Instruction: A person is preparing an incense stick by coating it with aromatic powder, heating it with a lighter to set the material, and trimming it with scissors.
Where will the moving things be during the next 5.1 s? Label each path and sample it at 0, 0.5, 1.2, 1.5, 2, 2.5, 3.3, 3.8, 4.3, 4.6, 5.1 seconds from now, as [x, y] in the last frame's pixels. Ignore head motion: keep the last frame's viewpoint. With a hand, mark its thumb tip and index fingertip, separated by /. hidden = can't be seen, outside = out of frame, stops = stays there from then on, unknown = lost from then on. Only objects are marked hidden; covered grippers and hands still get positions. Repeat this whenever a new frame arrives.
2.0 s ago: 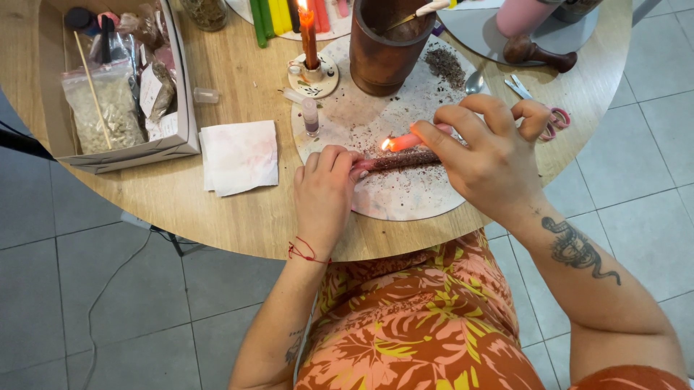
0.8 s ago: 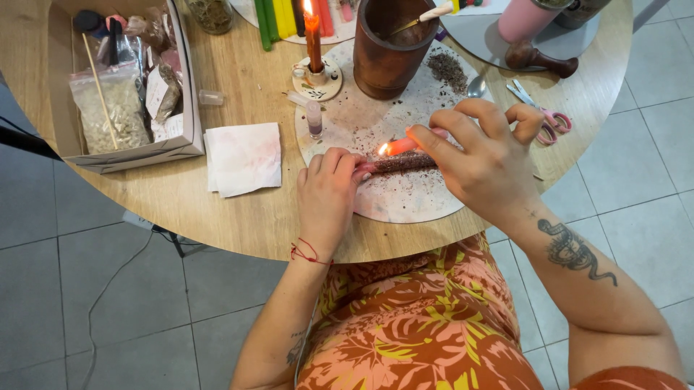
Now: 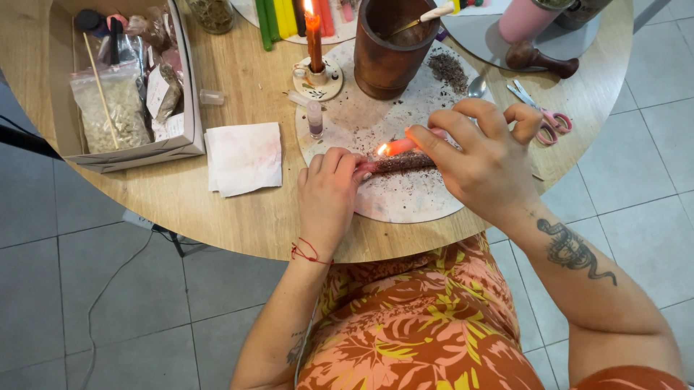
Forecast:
short pink candle: [414, 142] [412, 143] [419, 141] [420, 140] [433, 140] [445, 138] [461, 137] [478, 136] [501, 133] stops
right hand: [433, 124]/[416, 134] [435, 124]/[413, 135] [440, 125]/[421, 134] [443, 121]/[422, 134] [459, 122]/[435, 131] [474, 119]/[449, 129] [485, 117]/[469, 130] [495, 115]/[486, 130] [529, 117]/[511, 129] [522, 118]/[508, 131] [538, 122]/[512, 128]

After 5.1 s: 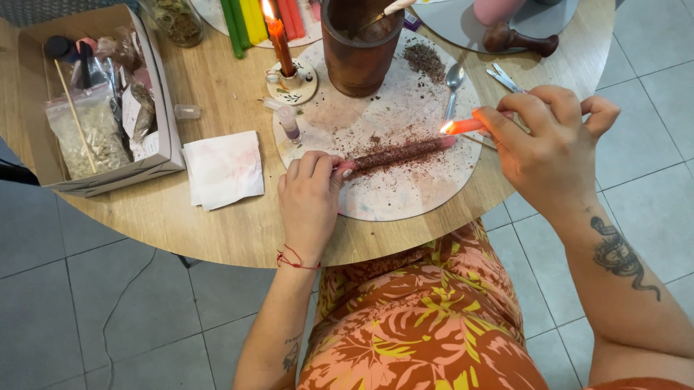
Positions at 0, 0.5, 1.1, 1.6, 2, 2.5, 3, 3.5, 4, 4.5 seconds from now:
short pink candle: [476, 124] [475, 123] [487, 120] [490, 119] [491, 120] [499, 110] [522, 183] [534, 104] [505, 89] [499, 102]
right hand: [512, 109]/[486, 117] [500, 105]/[484, 117] [510, 100]/[495, 117] [510, 100]/[499, 115] [507, 101]/[498, 114] [510, 107]/[503, 100] [509, 186]/[480, 195] [528, 118]/[532, 105] [500, 105]/[512, 95] [503, 104]/[505, 100]

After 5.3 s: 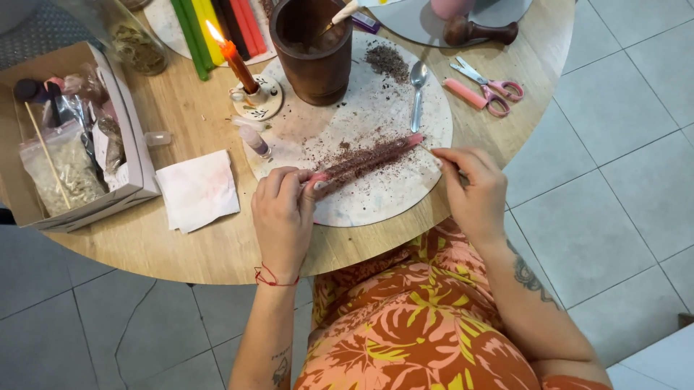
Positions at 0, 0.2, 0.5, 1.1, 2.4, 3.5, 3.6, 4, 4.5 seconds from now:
thin wooden stick: [445, 160] [428, 166] [427, 166] [426, 165] [423, 165] [425, 164] [428, 164] stops
right hand: [441, 159]/[434, 152] [429, 166]/[424, 160] [429, 165]/[422, 159] [430, 163]/[422, 158] [425, 163]/[418, 157] [429, 164]/[420, 158] stops

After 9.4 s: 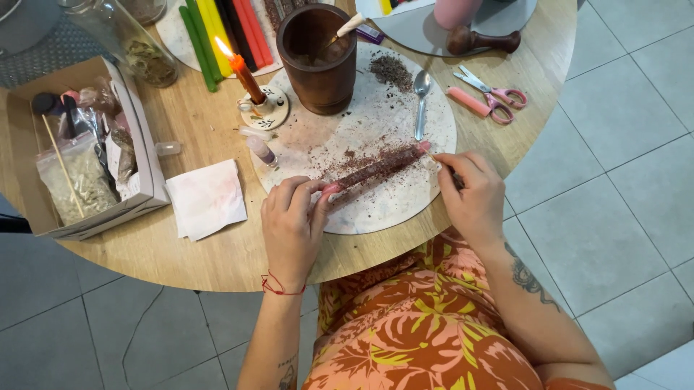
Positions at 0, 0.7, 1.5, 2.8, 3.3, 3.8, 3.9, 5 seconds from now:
thin wooden stick: [445, 166] [454, 135] [475, 144] [438, 171] [444, 170] [445, 174] [445, 171] [450, 170]
right hand: [444, 167]/[436, 158] [459, 138]/[450, 132] [485, 135]/[472, 135] [442, 175]/[434, 166] [446, 174]/[440, 165] [444, 177]/[438, 168] [446, 176]/[440, 168] [449, 171]/[443, 164]

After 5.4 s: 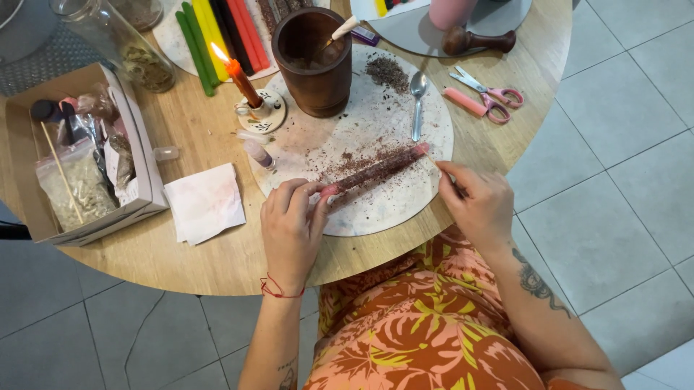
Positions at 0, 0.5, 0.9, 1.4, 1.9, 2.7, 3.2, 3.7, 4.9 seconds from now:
thin wooden stick: [444, 172] [434, 174] [437, 173] [441, 172] [437, 172] [437, 172] [441, 169] [444, 169] [464, 137]
right hand: [445, 173]/[438, 167] [440, 177]/[432, 172] [441, 176]/[433, 169] [443, 174]/[437, 168] [440, 175]/[434, 168] [440, 176]/[434, 169] [442, 172]/[435, 164] [444, 170]/[436, 163] [475, 137]/[465, 137]

